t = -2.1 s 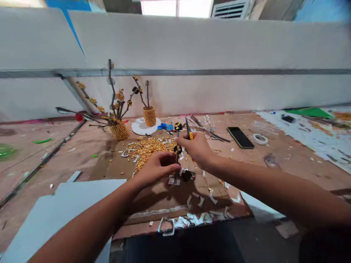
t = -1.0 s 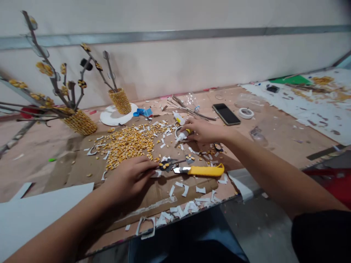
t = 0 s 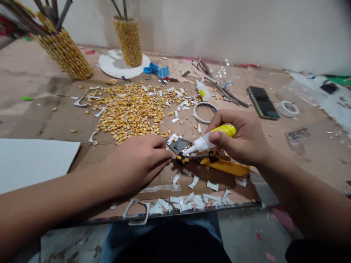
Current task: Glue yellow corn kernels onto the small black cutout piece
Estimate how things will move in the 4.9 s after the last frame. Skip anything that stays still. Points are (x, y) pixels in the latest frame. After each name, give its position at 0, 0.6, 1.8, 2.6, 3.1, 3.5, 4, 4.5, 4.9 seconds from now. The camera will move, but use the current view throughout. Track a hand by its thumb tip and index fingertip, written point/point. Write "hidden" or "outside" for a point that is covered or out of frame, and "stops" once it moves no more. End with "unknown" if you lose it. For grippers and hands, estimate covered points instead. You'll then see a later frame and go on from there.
white glue bottle with yellow label: (214, 137) (214, 142) (210, 147) (212, 149) (215, 152) (214, 154) (215, 157) (223, 150) (214, 145)
right hand: (197, 139)/(213, 140) (199, 145)/(209, 141) (197, 147)/(205, 143) (197, 154)/(206, 145) (199, 161)/(206, 151) (199, 164)/(204, 149) (195, 171)/(201, 152) (210, 162)/(211, 140) (191, 149)/(208, 145)

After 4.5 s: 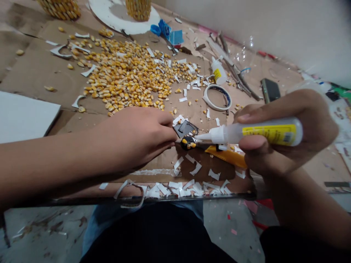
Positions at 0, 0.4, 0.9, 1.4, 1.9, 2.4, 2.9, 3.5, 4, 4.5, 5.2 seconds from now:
white glue bottle with yellow label: (255, 133) (239, 127) (236, 125) (229, 131) (231, 131) (230, 132) (230, 133) (238, 133) (281, 108) (235, 122) (276, 113)
right hand: (233, 146)/(238, 120) (209, 128)/(225, 128) (221, 138)/(217, 124) (215, 149)/(212, 125) (214, 139)/(218, 130) (213, 138)/(219, 134) (211, 134)/(220, 134) (216, 135)/(223, 132) (282, 108)/(248, 113) (215, 129)/(222, 127) (253, 117)/(254, 114)

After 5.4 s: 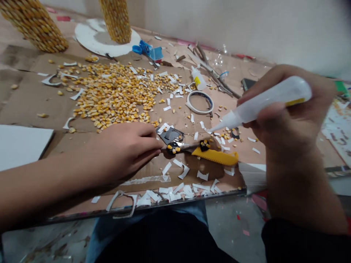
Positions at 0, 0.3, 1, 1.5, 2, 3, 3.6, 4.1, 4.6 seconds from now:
white glue bottle with yellow label: (264, 102) (236, 122) (239, 124) (241, 123) (241, 123) (275, 114) (269, 115) (262, 121) (250, 124)
right hand: (253, 112)/(238, 110) (206, 133)/(231, 126) (210, 144)/(230, 129) (211, 136)/(233, 130) (212, 136)/(235, 129) (268, 121)/(245, 114) (264, 121)/(245, 113) (243, 119)/(238, 122) (234, 134)/(233, 128)

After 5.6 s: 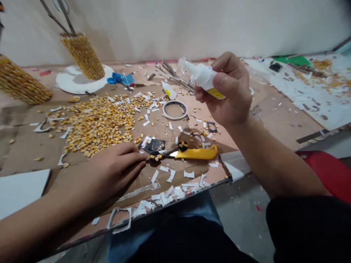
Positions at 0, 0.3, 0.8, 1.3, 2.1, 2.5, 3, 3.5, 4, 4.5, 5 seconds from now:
white glue bottle with yellow label: (207, 78) (191, 82) (190, 102) (183, 102) (174, 108) (171, 109) (167, 111) (162, 113) stops
twig with black cutouts and kernels: (166, 153) (166, 155) (166, 155) (167, 155) (166, 157) (164, 154) (167, 158) stops
left hand: (143, 162)/(148, 161) (141, 160)/(148, 160) (141, 162)/(143, 166) (143, 161)/(145, 165) (144, 164)/(146, 166) (145, 167)/(144, 168) (143, 165)/(144, 170) (144, 164)/(144, 167) stops
right hand: (211, 79)/(211, 77) (184, 90)/(198, 84) (186, 109)/(186, 103) (181, 107)/(177, 101) (167, 108)/(162, 106) (142, 120)/(139, 124) (148, 121)/(145, 123) (157, 155)/(158, 155) (160, 156)/(160, 156) (158, 155)/(160, 156) (155, 152)/(157, 155)

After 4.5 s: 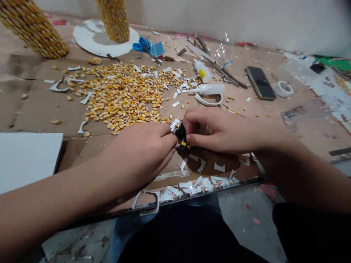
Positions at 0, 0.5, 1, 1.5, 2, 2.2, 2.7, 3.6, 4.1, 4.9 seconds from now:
twig with black cutouts and kernels: (192, 147) (195, 145) (199, 142) (200, 141) (199, 140) (196, 141) (197, 141) (198, 146) (196, 144) (195, 141)
left hand: (170, 147)/(166, 149) (170, 147)/(166, 149) (170, 147)/(165, 150) (172, 147)/(166, 149) (170, 146)/(166, 149) (170, 147)/(167, 149) (169, 146)/(166, 150) (171, 153)/(167, 157) (169, 152)/(167, 156) (170, 147)/(170, 154)
right hand: (189, 139)/(192, 139) (189, 134)/(190, 137) (197, 149)/(184, 152) (200, 145)/(184, 145) (196, 145)/(184, 144) (202, 130)/(195, 127) (202, 90)/(196, 87) (153, 98)/(150, 102) (153, 98)/(154, 104) (228, 136)/(228, 138)

